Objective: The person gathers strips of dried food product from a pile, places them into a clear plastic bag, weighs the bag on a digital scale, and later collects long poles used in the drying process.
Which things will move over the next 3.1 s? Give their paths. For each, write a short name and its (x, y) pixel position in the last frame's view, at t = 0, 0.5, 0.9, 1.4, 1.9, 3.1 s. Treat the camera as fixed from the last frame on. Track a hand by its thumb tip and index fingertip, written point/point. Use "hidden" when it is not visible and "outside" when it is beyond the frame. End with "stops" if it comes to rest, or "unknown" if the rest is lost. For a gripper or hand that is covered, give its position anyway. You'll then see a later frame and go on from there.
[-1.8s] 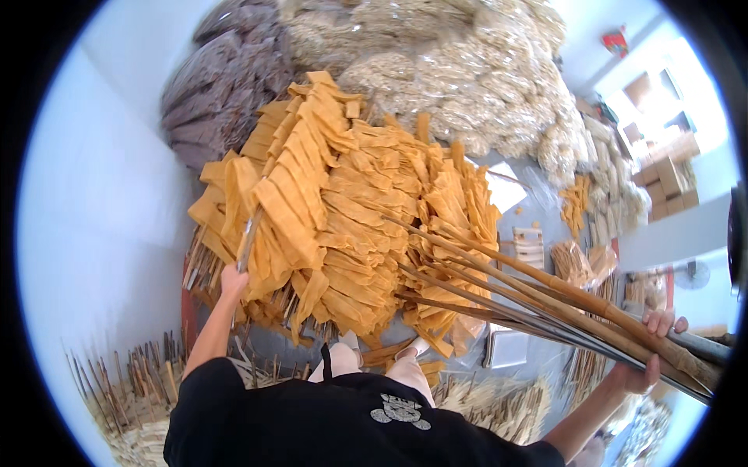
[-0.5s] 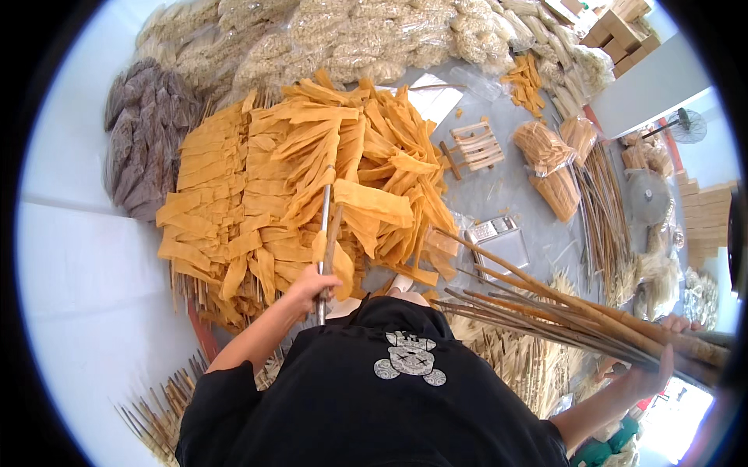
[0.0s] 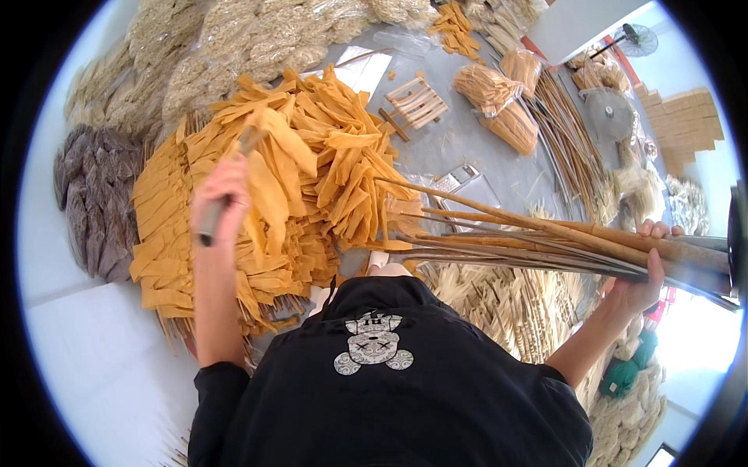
bundle of wooden and metal poles: (584, 248) (599, 271) (590, 246) (559, 205) (555, 201) (559, 213)
pair of poles, one metal and one wooden: (240, 158) (258, 128) (301, 160) (285, 198) (303, 201) (315, 208)
bunch of dried orange strips: (275, 158) (325, 122) (326, 114) (298, 127) (296, 129) (307, 139)
left hand: (221, 164)/(230, 158) (223, 128)/(227, 130) (299, 153)/(306, 150) (287, 236)/(298, 218) (297, 221)/(321, 216) (322, 231)/(308, 196)
right hand: (651, 254)/(670, 226) (657, 285)/(678, 263) (598, 239)/(620, 227) (560, 193)/(577, 182) (552, 187)/(571, 174) (548, 202)/(567, 191)

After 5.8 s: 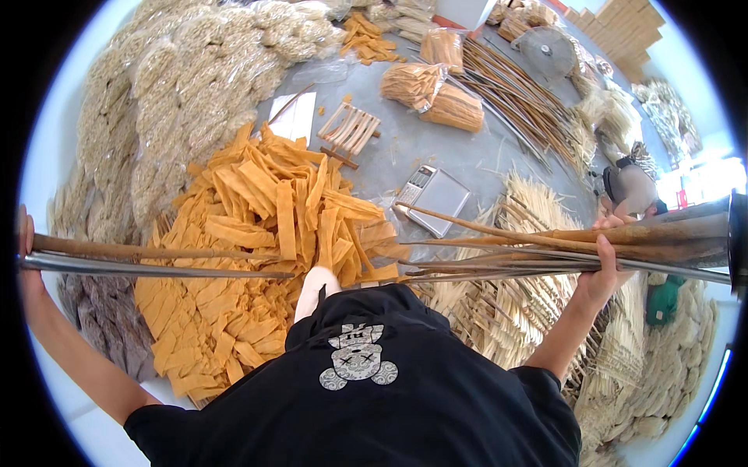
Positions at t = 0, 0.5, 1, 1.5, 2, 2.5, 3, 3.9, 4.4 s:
bundle of wooden and metal poles: (584, 249) (603, 280) (620, 206) (594, 95) (602, 65) (554, 4) outside (504, 6) (503, 5)
pair of poles, one metal and one wooden: hidden (155, 182) (236, 73) (287, 84) (310, 86) (336, 88) (343, 84) (405, 95) (409, 88)
right hand: (603, 237)/(628, 217) (669, 275)/(690, 250) (672, 107)/(678, 95) (586, 30)/(597, 30) outside outside outside (483, 23)/(483, 17) (485, 20)/(486, 15)

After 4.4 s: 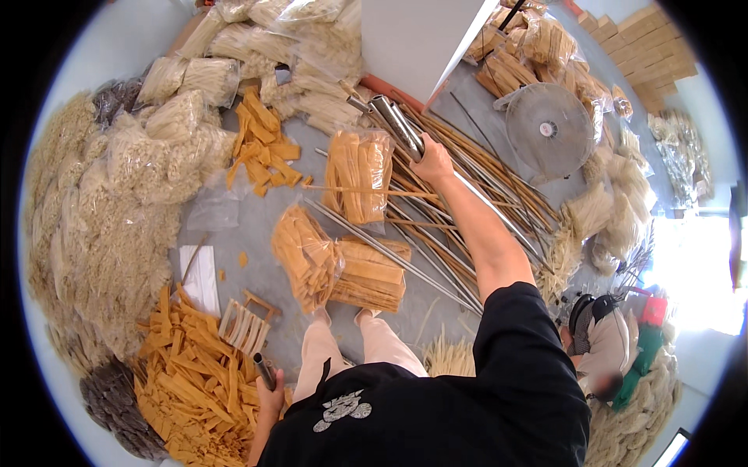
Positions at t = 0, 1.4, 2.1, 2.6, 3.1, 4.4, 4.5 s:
bundle of wooden and metal poles: (444, 169) (471, 227) (471, 227) (471, 227) (471, 227) hidden hidden
pair of poles, one metal and one wooden: (267, 374) (338, 330) (318, 293) (433, 225) (468, 214) hidden hidden
left hand: (280, 371)/(277, 381) (369, 330)/(370, 325) (404, 343)/(405, 337) (351, 322)/(356, 302) (299, 344)/(293, 330) (293, 342)/(293, 337) (292, 340)/(293, 336)
right hand: (414, 158)/(421, 141) (391, 302)/(388, 281) (417, 351)/(418, 337) (499, 338)/(504, 335) (539, 272)/(551, 256) (342, 271)/(352, 258) (342, 268)/(354, 255)

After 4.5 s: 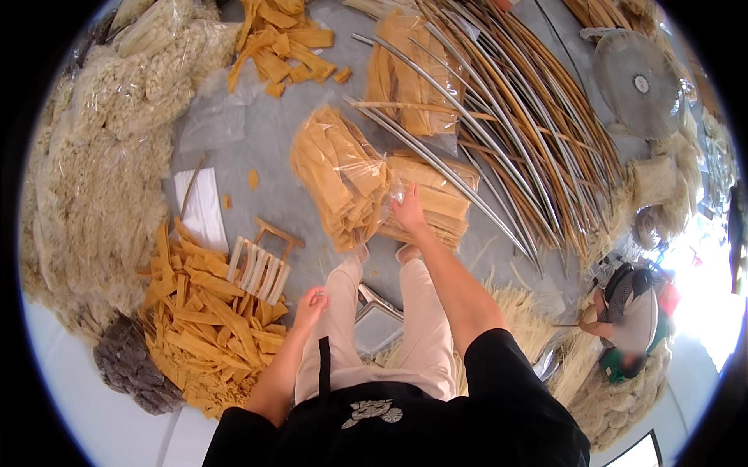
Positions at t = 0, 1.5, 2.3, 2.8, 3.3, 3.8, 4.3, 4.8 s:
clear bag of loose orange strips: (341, 177) (314, 220) (310, 238) (289, 278) (295, 247) (389, 166) (371, 150) (407, 191)
clear bag of stacked orange strips: (436, 198) (436, 198) (426, 216) (434, 245) (460, 296) (534, 261) (540, 289) hidden
left hand: (325, 297)/(324, 290) (327, 187)/(312, 160) (318, 210)/(318, 216) (285, 313)/(285, 319) (291, 301)/(288, 304) (324, 232)/(317, 234) (328, 221)/(314, 227) (369, 248)/(355, 263)
right hand: (392, 198)/(410, 180) (365, 172)/(371, 155) (401, 221)/(400, 218) (438, 276)/(439, 278) (508, 321)/(500, 317) (539, 303)/(531, 303) (582, 301)/(576, 304) unknown

